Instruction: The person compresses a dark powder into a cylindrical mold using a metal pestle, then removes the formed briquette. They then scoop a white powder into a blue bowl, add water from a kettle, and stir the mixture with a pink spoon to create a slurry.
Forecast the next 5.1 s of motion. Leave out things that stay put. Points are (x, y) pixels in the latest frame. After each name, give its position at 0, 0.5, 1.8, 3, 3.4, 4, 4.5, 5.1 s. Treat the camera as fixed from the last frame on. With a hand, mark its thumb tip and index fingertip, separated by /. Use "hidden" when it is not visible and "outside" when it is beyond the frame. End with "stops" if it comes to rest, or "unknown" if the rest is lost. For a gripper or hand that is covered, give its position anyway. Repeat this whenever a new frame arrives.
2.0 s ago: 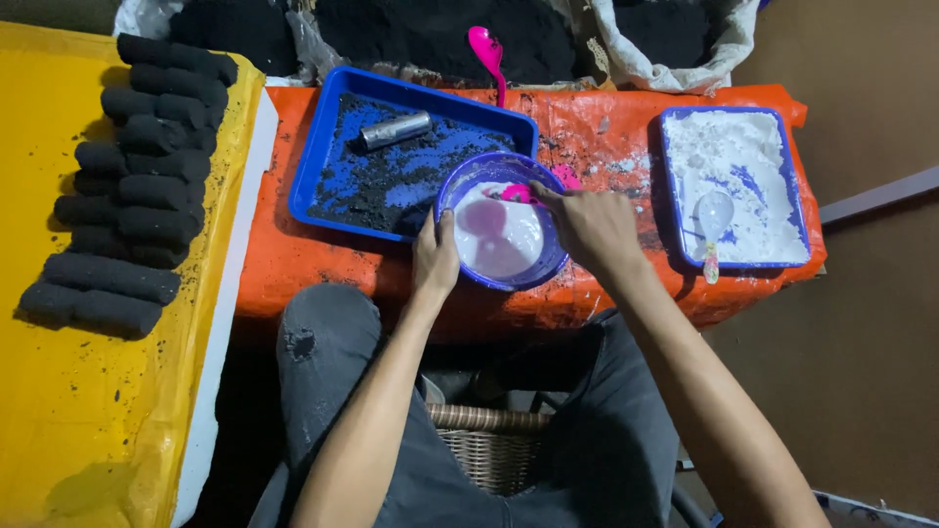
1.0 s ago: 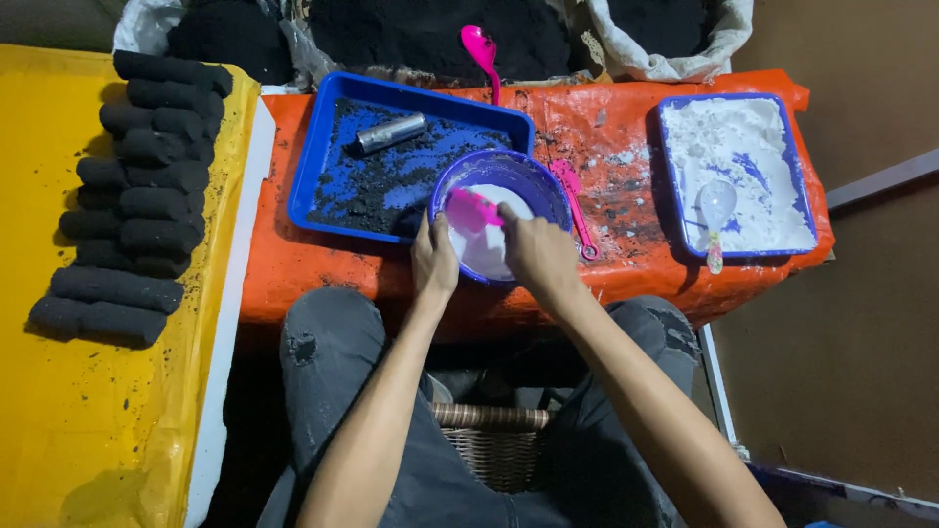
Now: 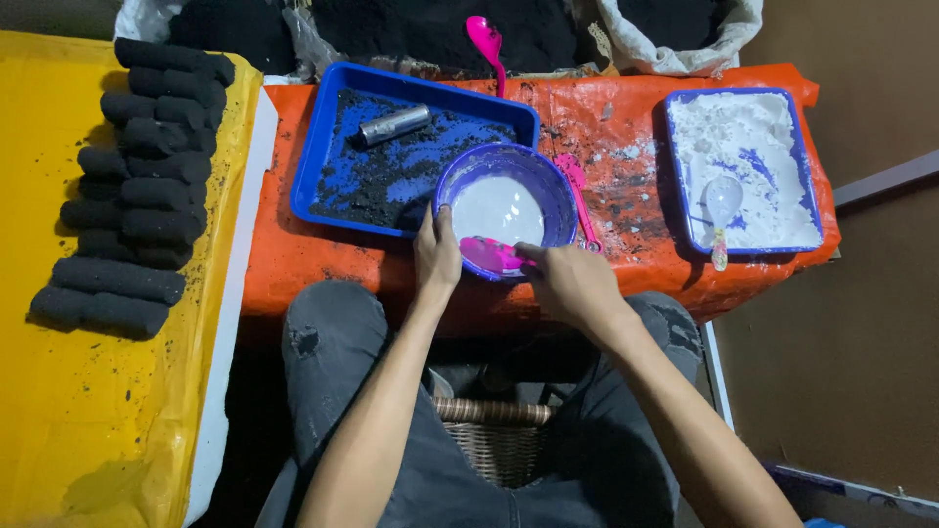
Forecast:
pink plastic spoon: (511, 258) (520, 193) (501, 248) (527, 247) stops
white spoon with patterned handle: (720, 220) (720, 220) (720, 220) (723, 208) (768, 178) (704, 153) (729, 180) (583, 181)
right hand: (532, 271)/(516, 250) (532, 216)/(526, 193) (511, 264)/(513, 239) (712, 233)/(731, 248) (770, 202)/(772, 214) (711, 170)/(706, 187) (737, 202)/(728, 200) (617, 217)/(607, 211)

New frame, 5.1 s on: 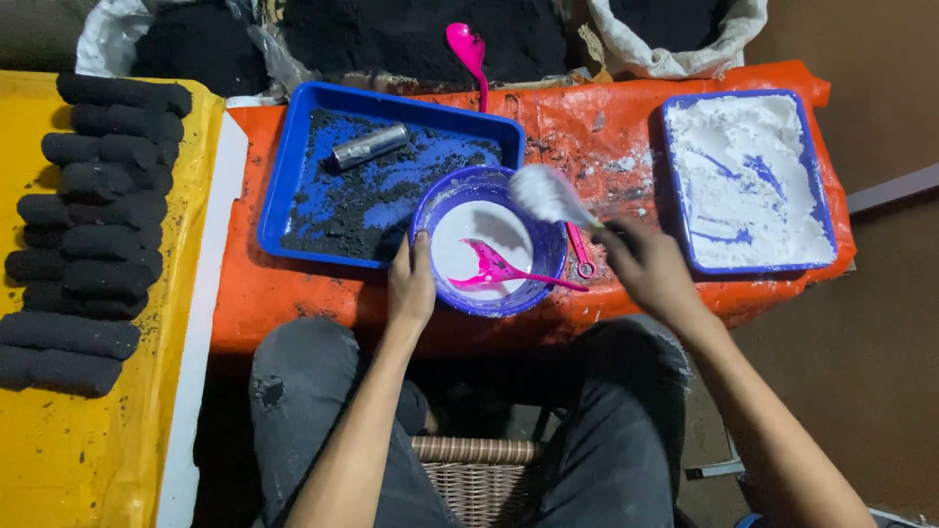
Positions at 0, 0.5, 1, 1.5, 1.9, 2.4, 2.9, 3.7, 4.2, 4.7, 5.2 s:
pink plastic spoon: (512, 273) (512, 273) (512, 273) (510, 278) (528, 244) (489, 286) (507, 270) (547, 243) (521, 216) (508, 226) (491, 278)
white spoon with patterned handle: (565, 208) (538, 213) (703, 227) (696, 234) stops
right hand: (604, 246)/(594, 237) (585, 257)/(574, 240) (726, 242)/(749, 232) (532, 296)/(517, 267) (546, 281)/(532, 262) (506, 320)/(491, 305) (523, 298)/(511, 295) (570, 277)/(581, 268) (531, 243)/(529, 226) (515, 248)/(508, 232) (516, 294)/(501, 284)

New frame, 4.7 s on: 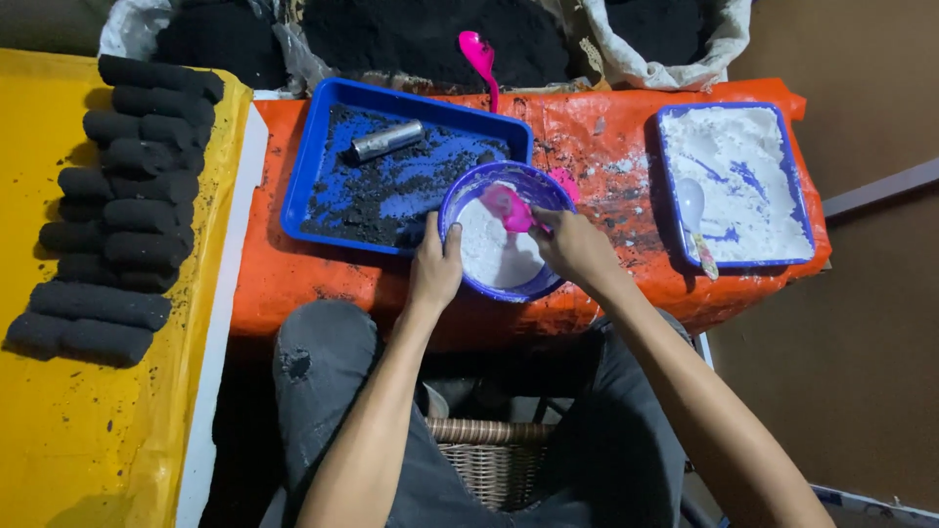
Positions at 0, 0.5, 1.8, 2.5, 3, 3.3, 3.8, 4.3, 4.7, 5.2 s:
pink plastic spoon: (518, 217) (504, 263) (520, 250) (512, 255) (527, 208) (548, 255) (511, 261) (496, 235) (550, 215) (511, 214)
left hand: (457, 227)/(442, 211) (445, 226)/(433, 213) (451, 235)/(434, 222) (447, 229)/(443, 221) (446, 230)/(443, 224) (448, 230)/(432, 222) (457, 226)/(452, 226) stops
right hand: (531, 233)/(523, 219) (536, 271)/(520, 264) (544, 277)/(527, 252) (551, 283)/(527, 250) (571, 232)/(544, 205) (579, 274)/(561, 254) (523, 274)/(513, 261) (519, 254)/(505, 232) (578, 247)/(566, 209) (524, 242)/(515, 227)

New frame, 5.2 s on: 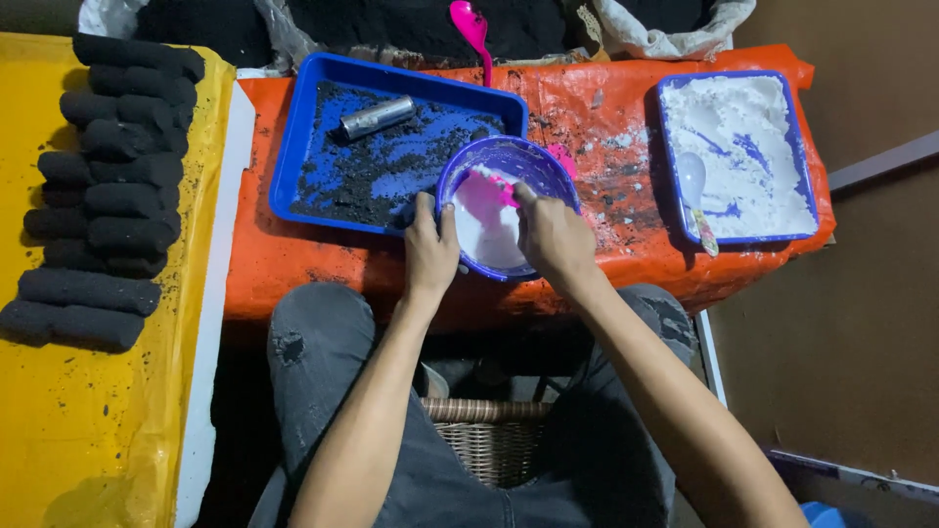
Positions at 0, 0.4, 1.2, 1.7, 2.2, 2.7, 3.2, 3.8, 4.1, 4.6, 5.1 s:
pink plastic spoon: (505, 191) (509, 258) (504, 178) (537, 245) (483, 202) (528, 180) (493, 232) (541, 236) stops
white spoon with patterned handle: (695, 202) (695, 202) (695, 202) (695, 202) (695, 202) (695, 202) (695, 202) (697, 197) (697, 197) (781, 167) (805, 174)
right hand: (518, 220)/(508, 204) (545, 266)/(525, 256) (543, 195)/(518, 174) (558, 263)/(552, 259) (513, 224)/(498, 202) (556, 210)/(544, 177) (515, 249)/(501, 228) (690, 225)/(712, 217) (706, 234)/(730, 235) (809, 212)/(803, 201) (843, 226)/(839, 195)

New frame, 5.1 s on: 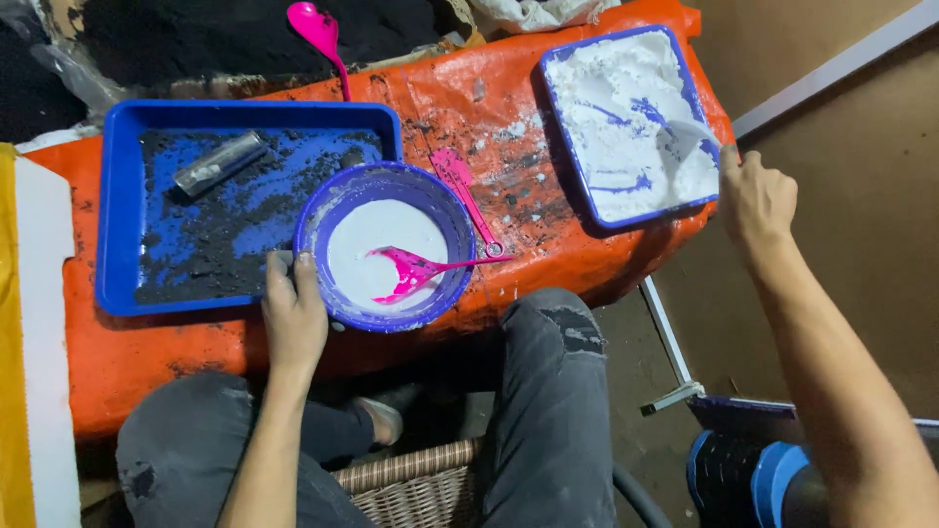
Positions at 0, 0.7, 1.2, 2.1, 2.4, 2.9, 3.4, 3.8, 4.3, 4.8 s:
white spoon with patterned handle: (701, 138) (712, 168) (732, 177) (699, 188) (663, 201) (627, 188) (593, 153) (608, 152) (560, 166) (430, 204)
right hand: (747, 188)/(737, 156) (766, 190)/(754, 203) (753, 178)/(773, 198) (767, 184)/(732, 196) (714, 203)/(696, 214) (661, 205)/(656, 218) (617, 180)/(614, 188) (632, 175)/(633, 181) (602, 201)/(597, 207) (521, 253)/(493, 229)

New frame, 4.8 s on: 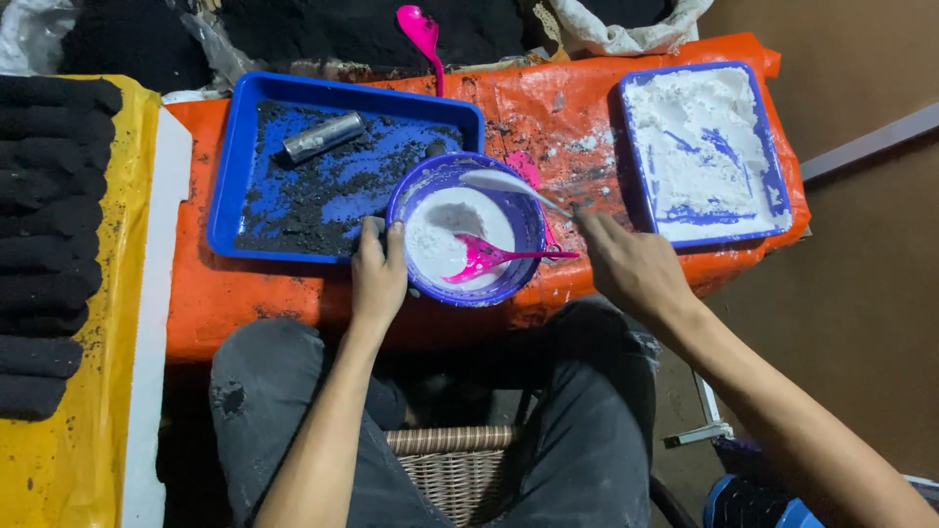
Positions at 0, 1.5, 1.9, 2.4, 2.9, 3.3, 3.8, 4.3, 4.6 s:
white spoon with patterned handle: (524, 189) (747, 207) (786, 213) (780, 210) (743, 212) (715, 227) (678, 199) (658, 162) (680, 181)
right hand: (598, 245)/(575, 220) (787, 254)/(775, 248) (862, 236)/(848, 224) (842, 204)/(819, 199) (805, 205)/(798, 225) (771, 232)/(763, 244) (716, 222)/(715, 231) (676, 188)/(669, 195) (705, 207)/(694, 209)

